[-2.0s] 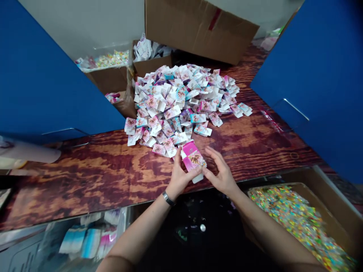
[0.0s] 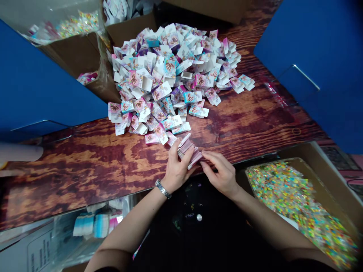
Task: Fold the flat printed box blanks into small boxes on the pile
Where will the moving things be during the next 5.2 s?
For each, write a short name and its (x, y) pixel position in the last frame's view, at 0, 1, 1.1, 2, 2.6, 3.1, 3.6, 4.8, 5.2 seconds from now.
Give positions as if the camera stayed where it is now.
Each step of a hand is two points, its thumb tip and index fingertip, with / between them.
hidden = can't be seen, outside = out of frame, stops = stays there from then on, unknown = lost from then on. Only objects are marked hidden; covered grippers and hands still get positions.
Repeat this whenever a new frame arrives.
stack of pink box blanks: (189, 152) (177, 159) (177, 159) (178, 161) (177, 160) (178, 161) (179, 158) (187, 151) (185, 152)
left hand: (195, 165)/(191, 147) (191, 175)/(166, 159) (191, 175)/(166, 159) (190, 176)/(167, 160) (190, 175)/(166, 158) (189, 178)/(166, 158) (190, 176)/(170, 155) (183, 160)/(186, 146) (185, 158)/(187, 148)
right hand: (204, 165)/(202, 154) (195, 173)/(187, 167) (195, 174)/(187, 167) (194, 173)/(188, 168) (194, 174)/(188, 169) (191, 176)/(187, 173) (191, 172)/(188, 170) (198, 160)/(193, 156) (198, 159)/(193, 155)

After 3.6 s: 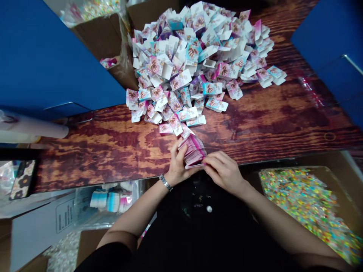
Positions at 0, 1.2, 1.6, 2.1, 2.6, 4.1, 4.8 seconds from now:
stack of pink box blanks: (193, 150) (203, 144) (201, 145) (203, 144) (202, 143) (198, 142) (198, 139)
left hand: (202, 169)/(186, 146) (198, 152)/(202, 138) (199, 151)/(204, 140) (199, 149)/(200, 146) (197, 149)/(196, 148) (190, 152)/(194, 150) (192, 150)/(194, 149)
right hand: (205, 165)/(201, 163) (213, 154)/(208, 150) (213, 153)/(209, 149) (212, 151)/(208, 148) (210, 150)/(207, 148) (208, 154)/(204, 151) (207, 153)/(203, 150)

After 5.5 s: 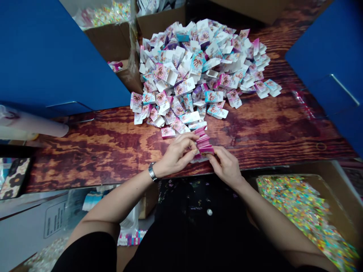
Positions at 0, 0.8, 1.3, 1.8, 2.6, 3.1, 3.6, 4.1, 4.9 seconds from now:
stack of pink box blanks: (202, 144) (200, 143) (199, 143) (201, 145) (201, 142) (200, 142) (200, 140) (195, 140) (195, 153)
pink printed box blank: hidden (213, 149) (219, 143) (223, 151) (200, 162) (192, 163) (191, 163) (195, 169) (229, 142)
left hand: (196, 151)/(196, 153) (192, 159)/(196, 158) (192, 158)/(195, 157) (193, 157)/(196, 156) (195, 159)/(198, 158) (193, 152)/(196, 151) (192, 150)/(196, 142) (201, 156)/(189, 125) (195, 145)/(194, 141)
right hand: (210, 156)/(205, 151) (212, 154)/(211, 150) (225, 144)/(225, 140) (225, 154)/(221, 150) (208, 166)/(203, 164) (199, 167)/(194, 167) (199, 167)/(194, 168) (205, 168)/(201, 167) (209, 155)/(206, 154)

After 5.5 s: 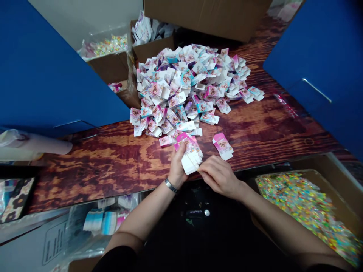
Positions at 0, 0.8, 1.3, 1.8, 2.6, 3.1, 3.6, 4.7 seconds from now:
stack of pink box blanks: (189, 153) (198, 146) (254, 120) (255, 118) (247, 116) (245, 119) (272, 126) (285, 130)
left hand: (185, 142)/(189, 145) (190, 147)/(194, 143) (215, 146)/(207, 133) (211, 156)/(209, 149) (210, 162)/(210, 156) (217, 164)/(216, 157) (246, 122)/(248, 115) unknown
right hand: (203, 172)/(200, 172) (197, 172)/(208, 144) (253, 134)/(256, 122) (247, 132)/(258, 118) (234, 126)/(249, 107) (233, 127)/(242, 108) (254, 139)/(277, 121) (254, 144)/(264, 123)

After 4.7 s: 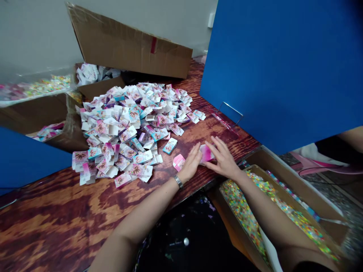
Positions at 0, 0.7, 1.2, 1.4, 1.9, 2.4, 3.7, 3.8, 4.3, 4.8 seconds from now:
stack of pink box blanks: (206, 153) (209, 150) (206, 149) (207, 142) (202, 91) (197, 89) (195, 102) stops
pink printed box blank: (179, 162) (179, 162) (179, 162) (179, 162) (179, 162) (179, 162) (180, 171) (178, 172) (164, 181) (170, 183)
right hand: (204, 162)/(205, 142) (210, 160)/(206, 138) (211, 162)/(198, 142) (216, 152)/(202, 136) (205, 103)/(203, 91) (199, 97)/(195, 93) (178, 170)/(181, 165) (177, 171)/(179, 165) (177, 169)/(176, 166) (178, 179)/(176, 174)

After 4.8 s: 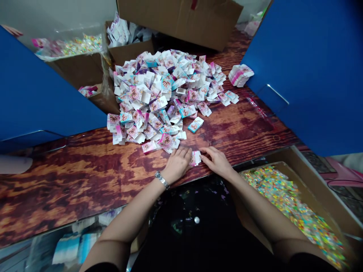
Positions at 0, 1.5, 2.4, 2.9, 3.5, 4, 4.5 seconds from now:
pink printed box blank: (192, 158) (190, 156) (189, 158) (166, 112) hidden hidden hidden
left hand: (192, 165)/(193, 149) (191, 167)/(191, 156) (189, 166)/(187, 148) (178, 138)/(164, 114) (192, 167)/(191, 152) (192, 166)/(191, 151) (190, 164)/(189, 150)
right hand: (202, 156)/(199, 151) (196, 161)/(191, 156) (194, 164)/(190, 150) (200, 151)/(197, 140) (198, 161)/(196, 151) (198, 160)/(196, 151) (195, 158)/(195, 154)

